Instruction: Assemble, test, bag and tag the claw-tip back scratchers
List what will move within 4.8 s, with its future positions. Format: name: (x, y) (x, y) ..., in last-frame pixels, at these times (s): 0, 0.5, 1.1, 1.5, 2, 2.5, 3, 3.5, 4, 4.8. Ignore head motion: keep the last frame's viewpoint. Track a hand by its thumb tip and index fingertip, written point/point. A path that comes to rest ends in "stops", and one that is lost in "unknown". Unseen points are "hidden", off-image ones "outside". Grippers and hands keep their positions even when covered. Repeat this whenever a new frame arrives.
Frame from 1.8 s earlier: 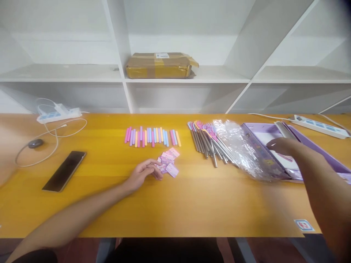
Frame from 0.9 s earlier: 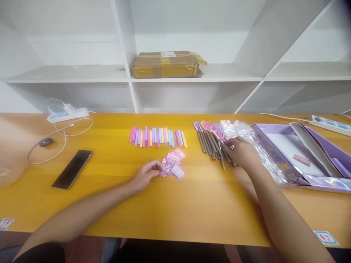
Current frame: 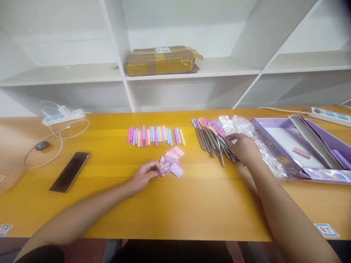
yellow claw telescopic back scratcher: (219, 138) (219, 139) (219, 139) (234, 130) (252, 123) (224, 139) (196, 155) (191, 157) (195, 158) (191, 162)
yellow handle sleeve: (139, 138) (139, 138) (139, 138) (139, 138) (139, 138) (140, 131) (165, 171) stops
left hand: (158, 174)/(160, 175) (158, 173)/(160, 175) (159, 173)/(160, 175) (144, 149)/(144, 131) (139, 148)/(142, 124) (141, 142)/(136, 116) (162, 174)/(166, 175) (162, 174)/(163, 179) (162, 173)/(167, 174) (162, 175)/(167, 174)
right hand: (224, 138)/(227, 139) (224, 139)/(226, 138) (221, 141)/(223, 142) (231, 134)/(232, 134) (246, 127)/(248, 130) unknown

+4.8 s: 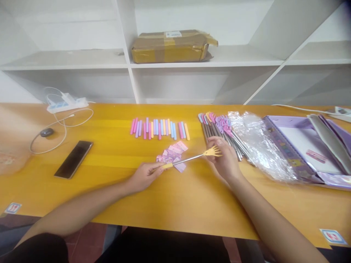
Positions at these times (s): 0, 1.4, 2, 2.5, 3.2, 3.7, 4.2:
yellow claw telescopic back scratcher: (195, 157) (180, 162) (174, 173) (189, 157) (214, 158) (214, 162) (190, 146)
yellow handle sleeve: (166, 167) (162, 166) (158, 176) (139, 167) (114, 155) (110, 153) hidden
left hand: (164, 168)/(169, 167) (163, 168)/(165, 170) (165, 178)/(168, 175) (136, 158)/(136, 157) (115, 154)/(111, 157) (103, 146)/(104, 154) (120, 142)/(121, 147)
right hand: (214, 141)/(206, 142) (192, 165)/(187, 160) (186, 173)/(176, 172) (236, 161)/(232, 162) (313, 163)/(315, 159) (293, 160)/(306, 171) (239, 144)/(244, 153)

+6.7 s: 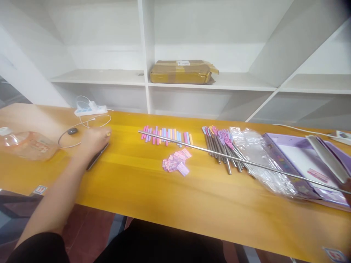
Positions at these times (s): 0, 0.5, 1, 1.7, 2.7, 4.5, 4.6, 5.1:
yellow claw telescopic back scratcher: hidden (228, 161) (218, 159) (182, 147) (184, 152) (216, 158) (218, 158) (209, 157)
yellow handle sleeve: (108, 134) (126, 138) hidden hidden (151, 149) hidden hidden hidden
left hand: (108, 130)/(104, 138) (127, 138)/(124, 142) (131, 141)/(132, 144) (168, 147)/(170, 149) (176, 151)/(175, 152) unknown

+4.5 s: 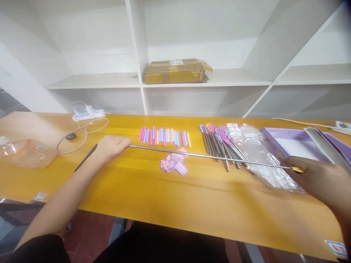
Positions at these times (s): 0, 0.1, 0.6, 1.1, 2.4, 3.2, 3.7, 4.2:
yellow claw telescopic back scratcher: (214, 157) (214, 157) (206, 156) (182, 159) (210, 192) (186, 144) (190, 150) (215, 141)
yellow handle sleeve: hidden hidden hidden hidden (192, 190) (180, 158) (185, 161) (212, 161)
clear plastic bag: hidden hidden hidden hidden (254, 155) (217, 131) (188, 162) (168, 137)
right hand: (284, 166)/(283, 166) (284, 167)/(283, 167) (263, 162)/(263, 165) (190, 159)/(189, 161) (244, 147)/(267, 148) (218, 139)/(213, 139) (190, 151)/(186, 154) (216, 143)/(210, 152)

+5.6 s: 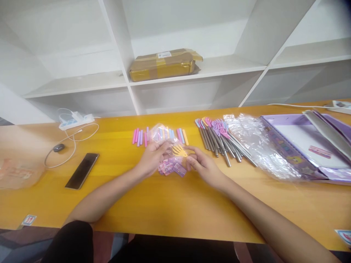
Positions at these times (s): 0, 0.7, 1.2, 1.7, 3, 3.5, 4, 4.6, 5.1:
yellow claw telescopic back scratcher: (185, 153) (187, 154) (181, 151) (172, 145) (161, 136) (172, 136) (176, 132) (174, 132) (175, 136)
yellow handle sleeve: hidden hidden hidden (184, 155) (176, 157) (179, 152) stops
clear plastic bag: (165, 141) (168, 143) (166, 141) (160, 135) (158, 133) (173, 140) (176, 136) (174, 137) (175, 140)
left hand: (171, 141)/(175, 143) (177, 147)/(181, 146) (177, 147)/(178, 146) (168, 136)/(171, 138) (175, 148)/(181, 150) (186, 163)/(190, 166) (188, 162)/(192, 168) (185, 162)/(187, 160) (187, 164)/(186, 162)
right hand: (187, 156)/(183, 150) (187, 156)/(184, 148) (186, 156)/(183, 153) (185, 157)/(185, 167) (182, 167)/(183, 167) (186, 166)/(190, 168) (185, 168)/(181, 163) (187, 174)/(179, 176) (186, 167)/(183, 166)

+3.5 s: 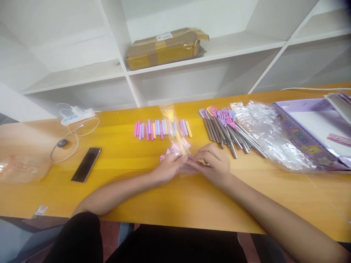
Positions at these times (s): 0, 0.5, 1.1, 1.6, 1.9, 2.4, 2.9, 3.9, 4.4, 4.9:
yellow claw telescopic back scratcher: (174, 127) (178, 123) (175, 123) (177, 127) (184, 132) (188, 126) (183, 124) (174, 132) stops
yellow handle sleeve: (181, 145) (181, 141) (178, 141) (180, 143) (184, 145) (185, 145) (184, 144) (188, 155) (189, 157) (188, 158)
clear plastic bag: (175, 131) (178, 128) (176, 128) (177, 132) (184, 135) (187, 128) (183, 126) (176, 136) stops
left hand: (189, 156)/(193, 159) (190, 155)/(195, 160) (187, 154)/(190, 153) (190, 156)/(189, 154) (186, 147)/(189, 156) (189, 158)/(191, 159) (185, 154)/(187, 160) (187, 155)/(188, 154) (189, 158)/(188, 157) (189, 160)/(187, 162)
right hand: (188, 159)/(192, 160) (188, 160)/(183, 156) (189, 166)/(181, 168) (188, 159)/(186, 159) (186, 158)/(186, 157) (186, 156)/(190, 149) (185, 155)/(192, 147) (188, 150)/(186, 160) (189, 152)/(187, 162) (191, 154)/(189, 163)

